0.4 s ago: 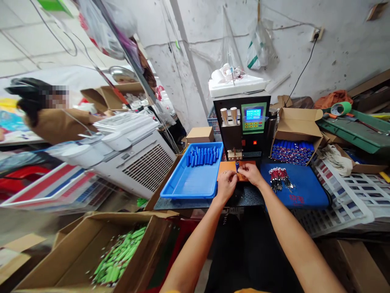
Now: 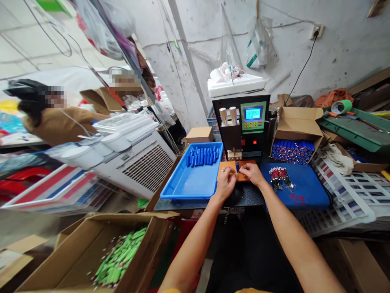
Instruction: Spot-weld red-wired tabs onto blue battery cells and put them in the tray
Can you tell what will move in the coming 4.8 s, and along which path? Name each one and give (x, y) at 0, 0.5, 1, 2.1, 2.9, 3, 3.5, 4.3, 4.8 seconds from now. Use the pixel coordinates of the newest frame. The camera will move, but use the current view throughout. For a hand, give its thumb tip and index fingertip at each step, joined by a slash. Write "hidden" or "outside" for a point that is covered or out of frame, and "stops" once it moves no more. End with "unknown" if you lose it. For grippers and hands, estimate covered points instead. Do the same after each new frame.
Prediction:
blue battery cell: (238, 167) (237, 169) (236, 166) (235, 164) (235, 166) (235, 166) (280, 156) hidden hidden
red-wired metal tab: (236, 173) (242, 168) (241, 166) (237, 162) hidden hidden hidden hidden hidden
left hand: (234, 176)/(237, 173) (238, 172)/(240, 166) (239, 168)/(239, 168) (237, 168)/(238, 165) unknown
right hand: (240, 170)/(241, 173) (243, 164)/(245, 169) (243, 161)/(244, 165) (238, 161)/(238, 163) (254, 158)/(254, 165) (266, 160)/(265, 166) (301, 173)/(298, 179) stops

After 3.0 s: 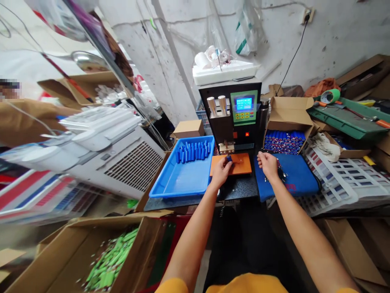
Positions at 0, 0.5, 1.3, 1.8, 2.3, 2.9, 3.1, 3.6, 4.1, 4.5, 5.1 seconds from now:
blue battery cell: (228, 160) (274, 147) hidden hidden hidden hidden hidden hidden hidden hidden hidden
red-wired metal tab: hidden hidden hidden hidden hidden hidden hidden hidden hidden (277, 160) (291, 154)
left hand: (232, 162)/(233, 161) (275, 150)/(274, 145) (293, 137)/(295, 132) (272, 171)/(277, 165) (254, 184)/(256, 182) stops
right hand: (260, 151)/(258, 158) (294, 162)/(290, 169) (296, 162)/(292, 169) (295, 162)/(292, 170) (287, 158)/(286, 159) (294, 136)/(289, 133) (293, 135)/(290, 134) (293, 136)/(288, 136) (293, 139)/(289, 135) (277, 159)/(280, 162) (290, 145)/(291, 148)

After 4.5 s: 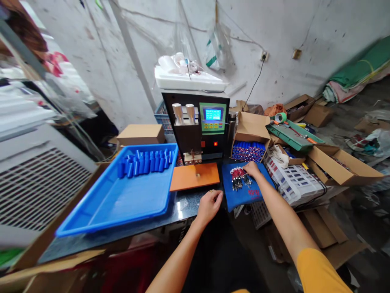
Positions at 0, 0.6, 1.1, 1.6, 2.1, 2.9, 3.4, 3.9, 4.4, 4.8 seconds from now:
blue battery cell: hidden hidden hidden hidden hidden (160, 161) (153, 172) (191, 171) (195, 169) (195, 168)
red-wired metal tab: (243, 168) (254, 162) (254, 167) (228, 186) (211, 187) (202, 176) (203, 175) (205, 173) (201, 166) (198, 165)
left hand: (222, 193)/(224, 195) (222, 193)/(223, 195) (221, 194)/(223, 193) (222, 188)/(223, 186) (209, 188)/(210, 191) (164, 168)/(161, 158) (159, 176)/(158, 169) (197, 174)/(196, 173) (200, 172)/(199, 169) (198, 172)/(199, 168)
right hand: (243, 168)/(246, 170) (253, 155)/(254, 157) (255, 159)/(255, 161) (228, 173)/(229, 176) (212, 182)/(213, 183) (203, 174)/(205, 177) (205, 174)/(205, 177) (205, 173)/(207, 175) (202, 164)/(204, 167) (198, 164)/(197, 166)

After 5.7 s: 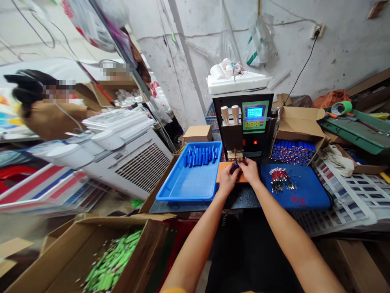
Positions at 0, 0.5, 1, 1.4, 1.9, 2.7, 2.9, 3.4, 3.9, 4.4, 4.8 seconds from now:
red-wired metal tab: (239, 163) (239, 164) (239, 164) (238, 171) (237, 174) (241, 171) (244, 170) (244, 167) (243, 167) (238, 163) (237, 163)
left hand: (239, 169)/(240, 166) (239, 169)/(239, 166) (239, 169)/(240, 166) (235, 169)/(236, 165) (236, 176)/(238, 178) (239, 178)/(243, 168) (240, 175)/(240, 166) (237, 168)/(237, 164) stops
right hand: (238, 161)/(238, 163) (238, 161)/(238, 164) (240, 164)/(241, 167) (241, 166)/(244, 172) (241, 167)/(244, 172) (244, 166)/(246, 171) (245, 165)/(247, 169) (244, 164)/(247, 168) (243, 162)/(245, 167) (239, 162)/(239, 167) (238, 161)/(238, 166)

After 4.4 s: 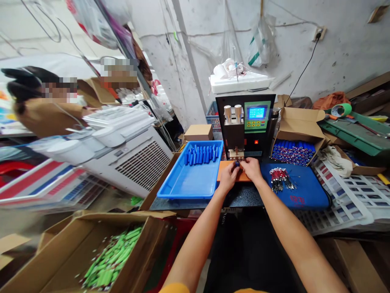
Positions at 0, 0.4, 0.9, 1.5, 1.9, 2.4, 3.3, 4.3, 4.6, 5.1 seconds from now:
right hand: (240, 161)/(240, 166) (239, 160)/(239, 165) (239, 160)/(239, 165) (239, 160)/(239, 165) (239, 163)/(240, 165) (290, 170)/(288, 172) (305, 176)/(302, 179) (303, 177)/(300, 178) (301, 177)/(298, 178) (281, 167)/(279, 169)

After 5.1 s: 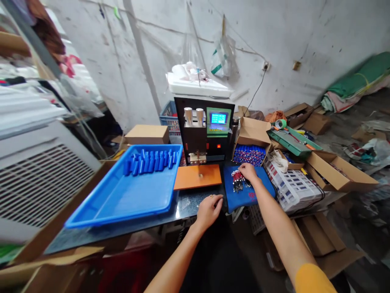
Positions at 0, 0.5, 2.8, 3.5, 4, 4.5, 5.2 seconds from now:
blue battery cell: hidden hidden (168, 158) (198, 171) stops
red-wired metal tab: hidden (243, 170) (205, 176) (209, 174) (203, 167) stops
left hand: (222, 200)/(224, 198) (222, 199)/(224, 197) (173, 165)/(169, 162) (201, 172)/(200, 170) stops
right hand: (240, 169)/(240, 170) (243, 166)/(242, 166) (205, 175)/(205, 178) (209, 171)/(210, 174) (204, 164)/(204, 168) (201, 165)/(201, 167) (201, 165)/(201, 167)

